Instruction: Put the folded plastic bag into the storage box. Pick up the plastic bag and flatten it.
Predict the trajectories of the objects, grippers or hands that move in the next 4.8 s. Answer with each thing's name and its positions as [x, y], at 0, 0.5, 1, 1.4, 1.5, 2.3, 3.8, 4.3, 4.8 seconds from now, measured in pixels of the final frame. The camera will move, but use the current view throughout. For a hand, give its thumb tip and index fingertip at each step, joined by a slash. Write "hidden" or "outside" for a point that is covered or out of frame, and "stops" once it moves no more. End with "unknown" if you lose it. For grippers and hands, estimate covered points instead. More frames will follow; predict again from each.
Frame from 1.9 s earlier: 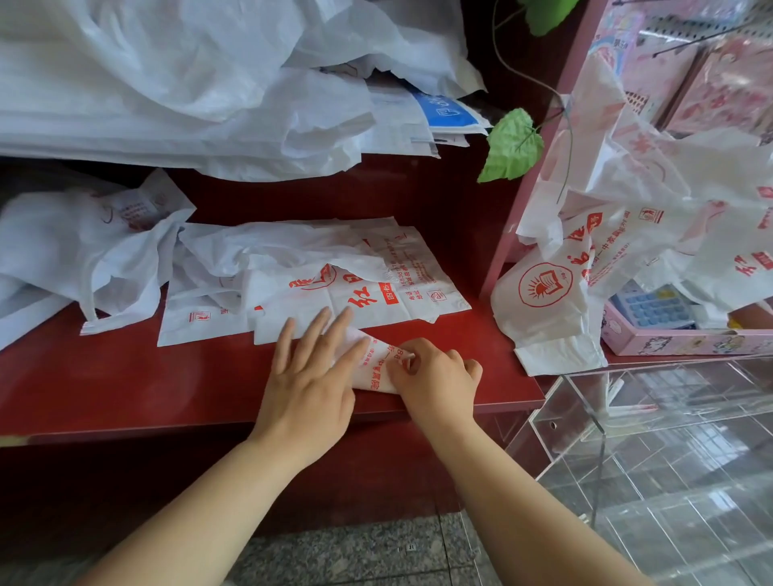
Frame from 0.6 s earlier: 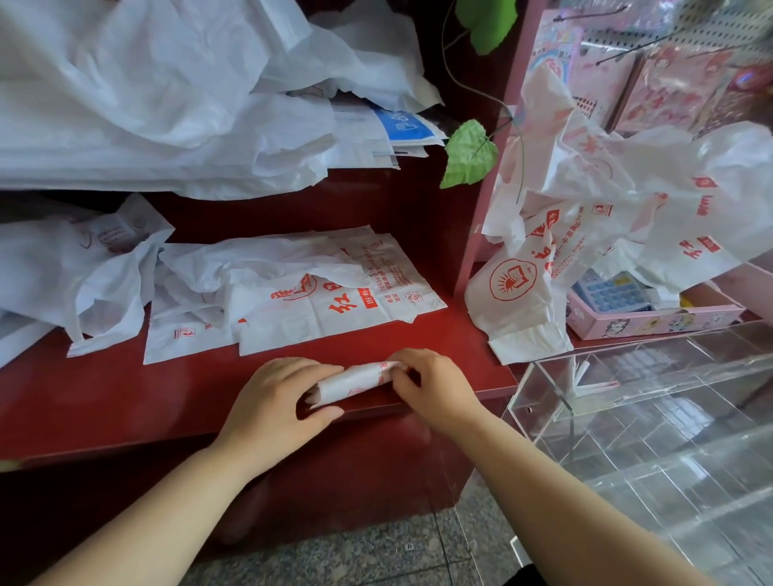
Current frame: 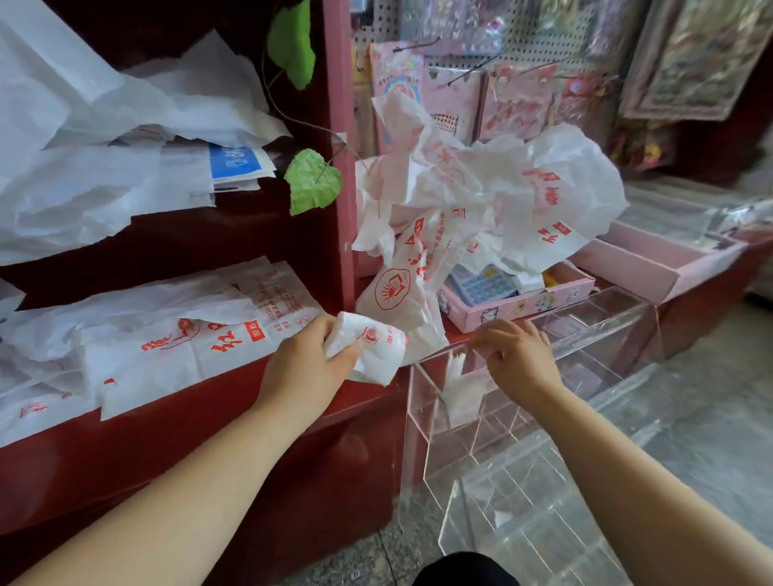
small folded white plastic bag with red print: [366, 347] [427, 335] [455, 348] [459, 364] [462, 371] [446, 367] stops
white plastic bag with red print: [121, 317] [121, 317] [121, 317] [121, 317] [121, 317] [121, 317] [252, 357] [263, 361] [258, 382]
left hand: [358, 332]/[350, 323] [426, 323]/[413, 314] [441, 341]/[437, 338] [458, 368]/[464, 349] [461, 373]/[465, 348] [325, 365]/[332, 357] [105, 487]/[103, 454] outside [12, 415]/[39, 412]
right hand: [482, 338]/[462, 333] [471, 354]/[453, 352] [482, 365]/[469, 362] [489, 362]/[480, 355] [493, 357]/[484, 344] [467, 338]/[456, 326] [288, 394]/[288, 394] [313, 382]/[318, 376] [247, 396]/[278, 394]

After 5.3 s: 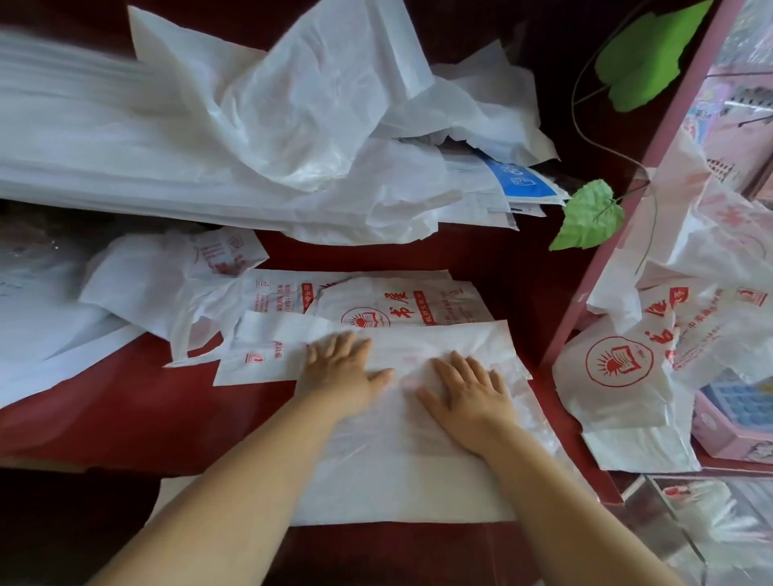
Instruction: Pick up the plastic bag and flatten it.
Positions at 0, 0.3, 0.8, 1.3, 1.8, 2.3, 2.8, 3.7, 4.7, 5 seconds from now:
white plastic bag with red print: [405, 423] [400, 428] [389, 400] [376, 399] [399, 404] [419, 401] [419, 382] [422, 396] [440, 401] [435, 401]
left hand: [389, 365]/[370, 329] [339, 344]/[322, 319] [319, 320]/[302, 324] [258, 424]/[244, 396] [221, 510]/[294, 456] [319, 502]/[319, 476] [332, 373]/[300, 399] [353, 370]/[350, 325] [402, 422]/[418, 380] [409, 429]/[417, 378]
right hand: [417, 382]/[432, 347] [465, 383]/[477, 355] [482, 459]/[448, 439] [451, 519]/[443, 446] [482, 536]/[470, 496] [516, 510]/[493, 477] [515, 400]/[515, 414] [503, 381]/[512, 387] [402, 445]/[416, 386] [467, 489]/[481, 414]

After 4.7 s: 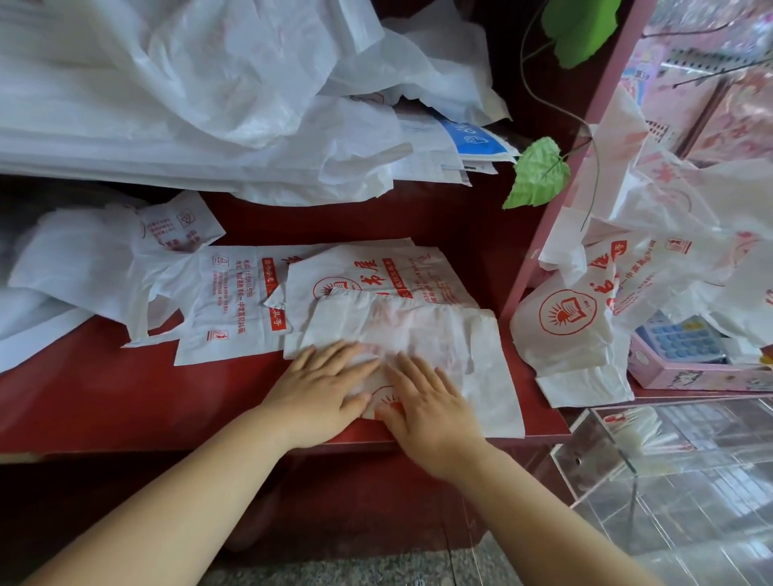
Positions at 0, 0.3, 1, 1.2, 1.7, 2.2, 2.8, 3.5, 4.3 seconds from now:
white plastic bag with red print: [408, 365] [406, 366] [402, 386] [399, 378] [398, 362] [389, 373] [390, 369] [379, 357] [360, 378]
left hand: [371, 382]/[384, 342] [378, 388]/[383, 341] [290, 439]/[315, 423] [288, 395]/[305, 396] [287, 348]/[288, 358] [290, 354]/[273, 322] [384, 363]/[384, 324] [370, 348]/[375, 311] [344, 357]/[326, 354]
right hand: [371, 400]/[383, 348] [433, 434]/[445, 369] [498, 426]/[486, 398] [510, 408]/[502, 401] [511, 351]/[504, 361] [497, 348]/[494, 358] [481, 337]/[473, 334] [378, 354]/[384, 320] [411, 414]/[418, 391]

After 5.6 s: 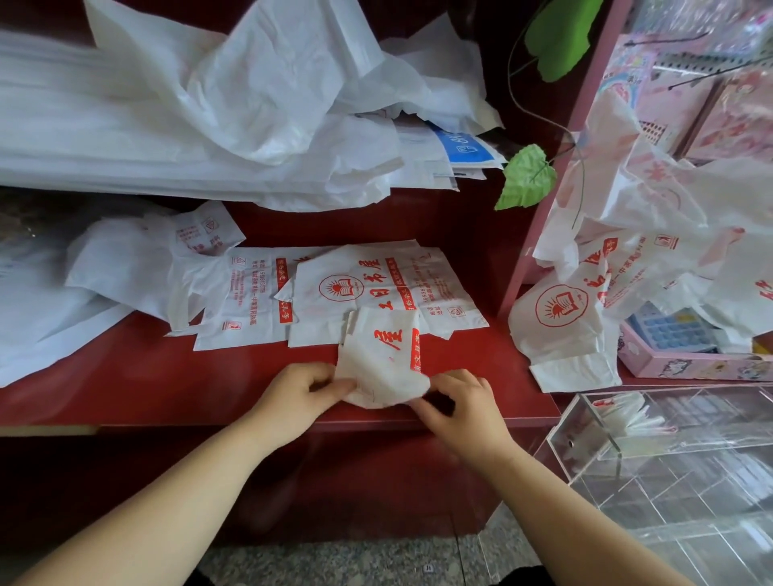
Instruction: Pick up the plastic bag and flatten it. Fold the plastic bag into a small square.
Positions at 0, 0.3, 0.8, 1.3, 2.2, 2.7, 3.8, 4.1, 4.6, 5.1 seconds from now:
white plastic bag with red print: [382, 356] [382, 346] [390, 351] [391, 350] [399, 353] [396, 374] [409, 378] [413, 379] [413, 379] [434, 424]
left hand: [357, 379]/[357, 397] [348, 325]/[346, 345] [375, 340]/[346, 297] [373, 337]/[350, 305] [410, 373]/[410, 330] [410, 458]/[418, 361] [374, 395]/[394, 351] [408, 370]/[409, 333] [414, 383]/[410, 334] [410, 425]/[419, 409]
right hand: [404, 391]/[406, 386] [416, 348]/[417, 366] [422, 348]/[425, 348] [433, 346]/[437, 345] [417, 351]/[401, 326] [397, 450]/[399, 368] [436, 365]/[444, 327] [432, 384]/[426, 365] [411, 393]/[414, 352] [461, 437]/[445, 434]

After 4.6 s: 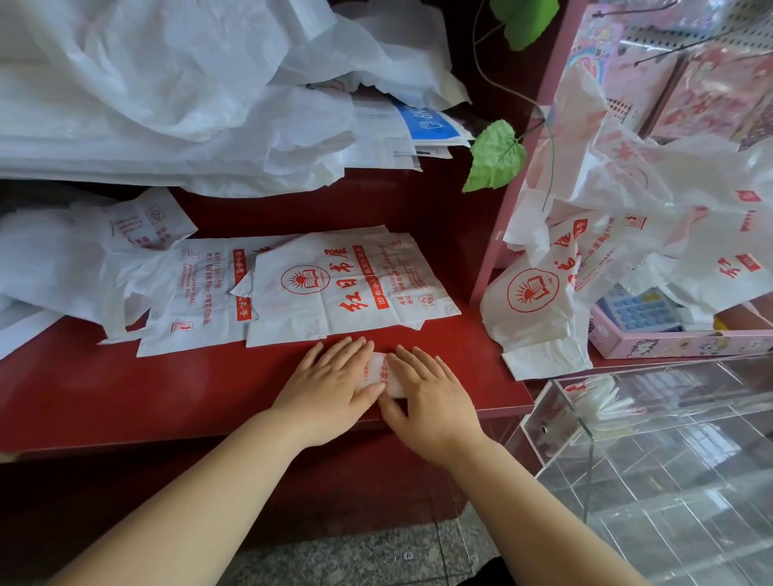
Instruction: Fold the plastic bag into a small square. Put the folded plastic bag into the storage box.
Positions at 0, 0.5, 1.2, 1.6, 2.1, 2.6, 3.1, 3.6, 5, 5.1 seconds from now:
white plastic bag with red print: [382, 375] [405, 423] [679, 341] [694, 371] [705, 371] [655, 374] [655, 407] [644, 395] stops
white plastic bag with red logo and lettering: [345, 282] [345, 282] [345, 282] [345, 282] [345, 282] [345, 282] [345, 282] [345, 282] [323, 320] [333, 326]
left hand: [383, 379]/[378, 326] [377, 427]/[387, 408] [667, 318]/[655, 300] [691, 350]/[675, 357] [697, 362]/[688, 364] [636, 344]/[638, 346] [668, 374]/[661, 359] [635, 373]/[633, 362] [228, 401]/[222, 363] [250, 430]/[235, 364]
right hand: [378, 391]/[383, 345] [432, 435]/[416, 431] [684, 401]/[697, 363] [694, 419]/[698, 370] [684, 426]/[697, 374] [682, 429]/[705, 372] [706, 423]/[663, 388] [701, 422]/[698, 391] [347, 383]/[338, 381] [380, 393]/[371, 394]

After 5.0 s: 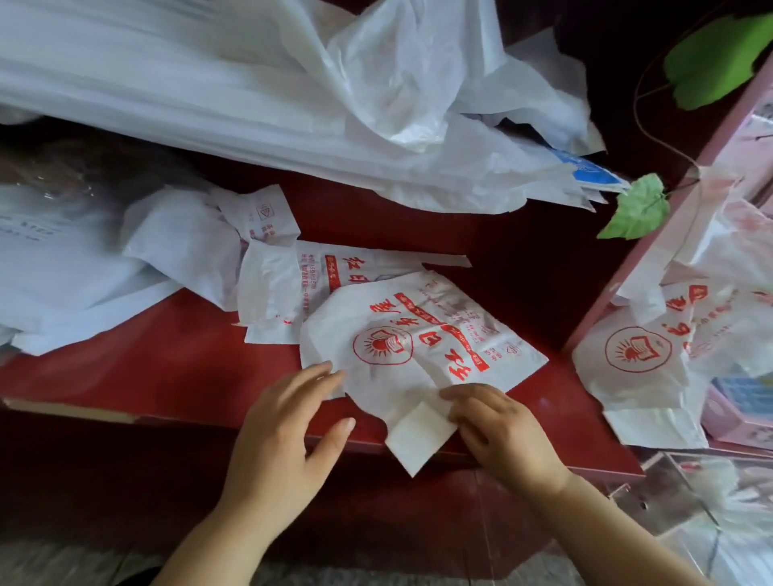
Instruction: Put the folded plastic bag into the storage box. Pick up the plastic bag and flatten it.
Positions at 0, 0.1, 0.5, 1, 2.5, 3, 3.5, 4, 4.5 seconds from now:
white plastic bag with red logo and lettering: [417, 342] [424, 350] [435, 364] [441, 376] [438, 361] [446, 373] [425, 353] [443, 351] [433, 371]
left hand: [358, 408]/[344, 367] [368, 442]/[355, 371] [374, 479]/[379, 428] [320, 422]/[356, 434] [316, 474]/[325, 460] [360, 383]/[360, 324] [376, 266]/[354, 246] [453, 421]/[433, 360] [400, 460]/[386, 408]
right hand: [455, 412]/[447, 409] [486, 430]/[480, 430] [470, 482]/[492, 422] [554, 443]/[560, 436] [605, 408]/[612, 406] [588, 396]/[599, 385] [511, 321]/[499, 307] [506, 373]/[507, 342] [499, 446]/[485, 385]

